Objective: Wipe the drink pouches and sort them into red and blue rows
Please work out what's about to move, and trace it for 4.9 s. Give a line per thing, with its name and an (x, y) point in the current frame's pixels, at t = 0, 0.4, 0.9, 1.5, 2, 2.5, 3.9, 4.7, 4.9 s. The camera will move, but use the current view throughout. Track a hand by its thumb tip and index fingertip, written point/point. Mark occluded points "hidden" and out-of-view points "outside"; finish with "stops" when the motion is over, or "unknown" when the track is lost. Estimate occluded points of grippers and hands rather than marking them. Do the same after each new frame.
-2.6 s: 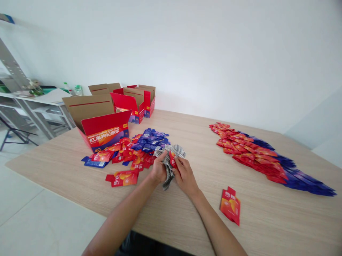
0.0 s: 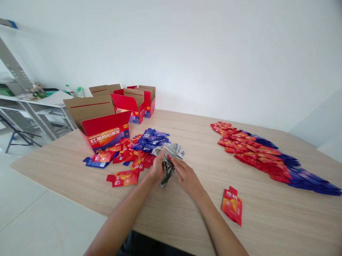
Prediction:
gray striped cloth: (169, 160) (171, 163) (169, 163) (170, 162) (169, 163) (171, 166) (174, 183) (167, 161) (168, 160)
red drink pouch: (169, 158) (183, 163) (178, 166) (180, 165) (176, 168) (180, 167) (175, 162) (155, 150) (153, 149)
left hand: (166, 148)/(176, 152) (171, 153)/(181, 152) (173, 156)/(179, 156) (170, 154)/(176, 152) (170, 153)/(177, 153) (170, 154)/(178, 153) (182, 166)/(189, 165) (159, 146)/(166, 146) (160, 145)/(169, 147)
right hand: (180, 170)/(169, 158) (188, 165)/(181, 153) (181, 164)/(176, 155) (183, 166)/(176, 157) (181, 165)/(176, 158) (185, 164)/(178, 158) (185, 166)/(179, 155) (190, 157)/(190, 157) (188, 161)/(193, 158)

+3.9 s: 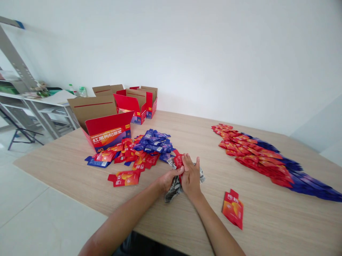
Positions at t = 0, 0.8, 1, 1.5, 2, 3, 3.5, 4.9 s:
gray striped cloth: (175, 184) (168, 162) (169, 161) (171, 161) (172, 160) (182, 169) (176, 167) (172, 180)
red drink pouch: (178, 164) (159, 151) (157, 150) stops
red drink pouch: (233, 209) (233, 209) (233, 209) (233, 209) (233, 209) (200, 188) (200, 180) (182, 171)
left hand: (183, 167)/(190, 166) (160, 147)/(167, 147) (161, 146)/(170, 148) (166, 150)/(172, 150) (162, 147)/(173, 149) (172, 155)/(182, 156) (172, 154)/(179, 154) (177, 158)/(185, 163)
right hand: (186, 167)/(180, 156) (191, 158)/(191, 159) (189, 162)/(194, 159) (211, 173)/(221, 177) (192, 175)/(192, 163) (193, 173)/(197, 166) (195, 168)/(196, 168) (180, 165)/(182, 155)

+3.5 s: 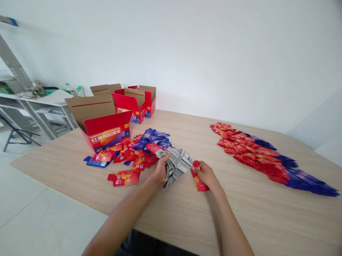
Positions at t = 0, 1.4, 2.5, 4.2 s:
gray striped cloth: (176, 166) (172, 179) (168, 171) hidden
red drink pouch: (199, 178) (182, 170) (183, 163) (188, 162)
left hand: (171, 153)/(178, 153) (176, 157)/(185, 161) (165, 151)/(177, 155) unknown
right hand: (194, 167)/(195, 166) (179, 164)/(182, 154) (175, 165)/(173, 161) (183, 161)/(181, 156)

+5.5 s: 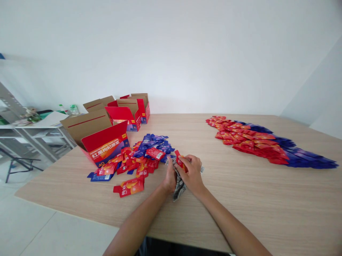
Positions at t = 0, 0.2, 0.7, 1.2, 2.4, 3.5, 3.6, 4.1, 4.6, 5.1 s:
gray striped cloth: (179, 182) (178, 180) (178, 171) (173, 164) (175, 172) (177, 183) (176, 182) (173, 171) (177, 185) (179, 184)
red drink pouch: (180, 162) (178, 161) (174, 162) (172, 163) (184, 160) (179, 165) (177, 165) (177, 169) (181, 165) (181, 164)
left hand: (171, 155)/(190, 158) (168, 155)/(185, 157) (167, 153)/(180, 157) (161, 151)/(174, 157) (166, 153)/(179, 152) (168, 154)/(181, 157) (165, 152)/(178, 157) (164, 151)/(177, 157) (179, 157)/(186, 158) (179, 159)/(186, 162)
right hand: (177, 165)/(178, 158) (177, 165)/(176, 159) (175, 169)/(173, 164) (174, 170)/(171, 168) (181, 162)/(186, 151) (175, 171)/(177, 155) (174, 172)/(175, 157) (177, 168)/(172, 167) (184, 159)/(180, 161) (180, 162)/(183, 158)

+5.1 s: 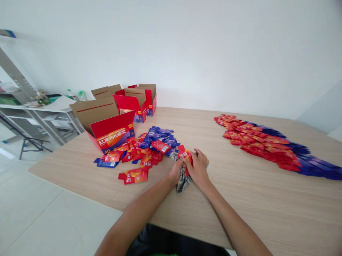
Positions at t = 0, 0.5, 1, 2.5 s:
red drink pouch: (186, 159) (184, 159) (185, 161) (187, 168)
right hand: (185, 157)/(188, 153) (185, 159)/(187, 151) (185, 160)/(186, 154) (187, 166)/(190, 162)

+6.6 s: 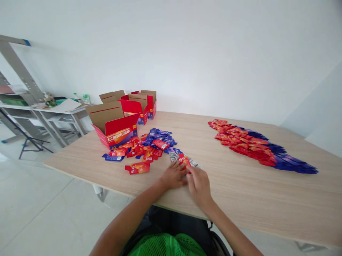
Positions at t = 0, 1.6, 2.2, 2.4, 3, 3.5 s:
gray striped cloth: (180, 160) (197, 159) (253, 175) (247, 173) stops
red drink pouch: (185, 163) (183, 160) (170, 169) (170, 170) (169, 170) (163, 171)
left hand: (188, 182)/(189, 170) (184, 158)/(180, 157) (174, 162)/(167, 168) (172, 163)/(167, 168) (168, 164)/(167, 159) (162, 164)/(158, 158)
right hand: (189, 179)/(186, 171) (207, 153)/(206, 155) (237, 159)/(243, 163) (209, 153)/(208, 154) (202, 143)/(204, 141) (165, 155)/(161, 150)

